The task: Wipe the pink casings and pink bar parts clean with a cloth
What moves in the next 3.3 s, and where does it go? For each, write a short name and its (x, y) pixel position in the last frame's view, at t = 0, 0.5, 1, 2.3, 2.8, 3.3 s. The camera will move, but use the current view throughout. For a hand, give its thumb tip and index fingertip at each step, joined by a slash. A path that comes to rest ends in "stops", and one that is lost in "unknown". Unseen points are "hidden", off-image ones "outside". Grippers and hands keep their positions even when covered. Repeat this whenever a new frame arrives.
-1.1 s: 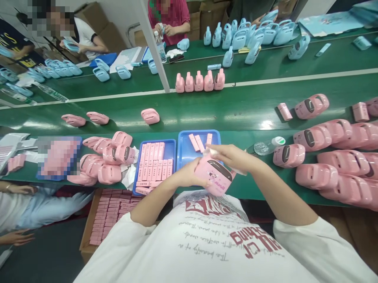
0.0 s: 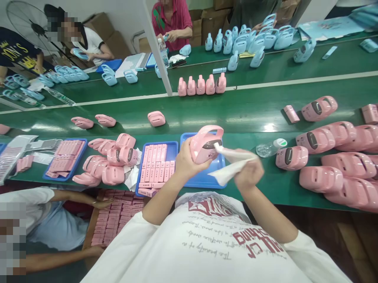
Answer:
white wiping cloth: (232, 164) (229, 152) (211, 157) (291, 191) hidden hidden
pink casing with handle: (206, 145) (210, 149) (212, 141) (291, 178) (298, 182) (298, 182)
pink casing with handle: (157, 119) (157, 119) (157, 119) (157, 119) (164, 120) (174, 127)
left hand: (211, 161)/(195, 139) (201, 156)/(209, 147) (198, 144)/(214, 148) (188, 132)/(185, 126) (161, 116)/(158, 115) (166, 121)/(168, 118)
right hand: (252, 160)/(235, 146) (227, 160)/(234, 133) (204, 171)/(199, 161) (298, 182)/(305, 192) unknown

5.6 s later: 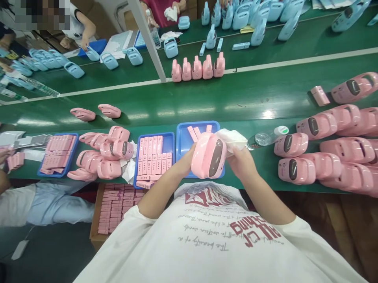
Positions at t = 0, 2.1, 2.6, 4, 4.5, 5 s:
white wiping cloth: (233, 141) hidden (299, 117) (214, 132) (207, 134) (224, 130)
clear plastic bottle: (267, 138) hidden (259, 134) stops
pink casing with handle: (208, 156) (198, 144) (200, 146) (208, 149) (212, 157) (205, 139)
left hand: (212, 146)/(215, 145) (192, 137)/(206, 137) (199, 140)/(209, 136) (201, 149)/(203, 141) (199, 145)/(212, 152) (191, 136)/(206, 139)

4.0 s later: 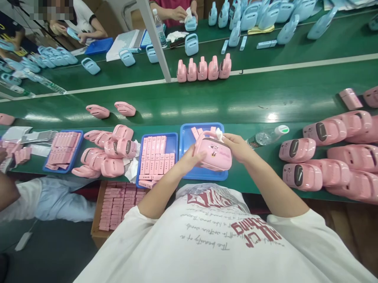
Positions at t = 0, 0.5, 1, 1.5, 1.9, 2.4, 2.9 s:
white wiping cloth: (219, 134) (212, 136) (230, 133) (213, 148) (217, 145) (222, 142) (217, 123)
pink casing with handle: (213, 153) (220, 160) (212, 141) (201, 132) (191, 127) (191, 98) (196, 100)
pink bar part: (213, 130) (213, 130) (212, 133) (212, 134) (212, 135) (215, 126) (208, 108)
left hand: (206, 152)/(207, 143) (203, 147)/(216, 154) (196, 138)/(211, 141) (191, 138)/(201, 137) (199, 144)/(190, 134) (196, 118)/(188, 106) (200, 121)/(195, 112)
right hand: (219, 137)/(216, 142) (211, 140)/(219, 144) (230, 135)/(221, 126) (204, 161)/(204, 164) (208, 142)/(215, 142) (210, 129)/(212, 132) (210, 115)/(212, 117)

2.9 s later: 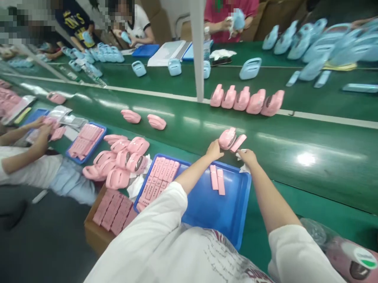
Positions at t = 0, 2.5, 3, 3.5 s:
white wiping cloth: (243, 164) outside outside (347, 221)
clear plastic bottle: (334, 245) (334, 245) (334, 245) (306, 232)
pink casing with handle: (227, 139) (277, 210) stops
pink bar part: (238, 143) (292, 217) stops
pink bar part: hidden hidden (251, 224) (233, 240)
right hand: (237, 151)/(239, 154) outside outside (328, 221)/(339, 218)

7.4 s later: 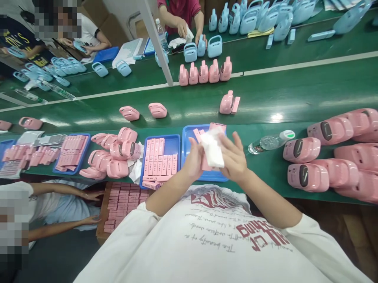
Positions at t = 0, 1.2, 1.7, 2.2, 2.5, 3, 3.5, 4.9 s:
white wiping cloth: (213, 148) (238, 146) (229, 126) (203, 147) (199, 162) (222, 157) (222, 166) (219, 105)
pink casing with handle: (308, 177) (308, 177) (308, 177) (308, 177) (308, 177) (308, 177) (308, 177) (209, 98)
pink bar part: (213, 145) (206, 147) (212, 150) (210, 138) (205, 141) (205, 143) (205, 141) (192, 106)
left hand: (192, 132)/(220, 138) (204, 136)/(216, 142) (207, 133)/(224, 146) (210, 136)/(217, 140) (203, 132)/(212, 139) (200, 130)/(210, 138) (210, 136)/(210, 135) (195, 105)/(192, 105)
right hand: (217, 161)/(208, 159) (246, 132)/(238, 133) (236, 132)/(229, 124) (216, 158)/(204, 153) (214, 166)/(202, 160) (228, 151)/(221, 153) (210, 154)/(214, 159) (214, 95)/(216, 98)

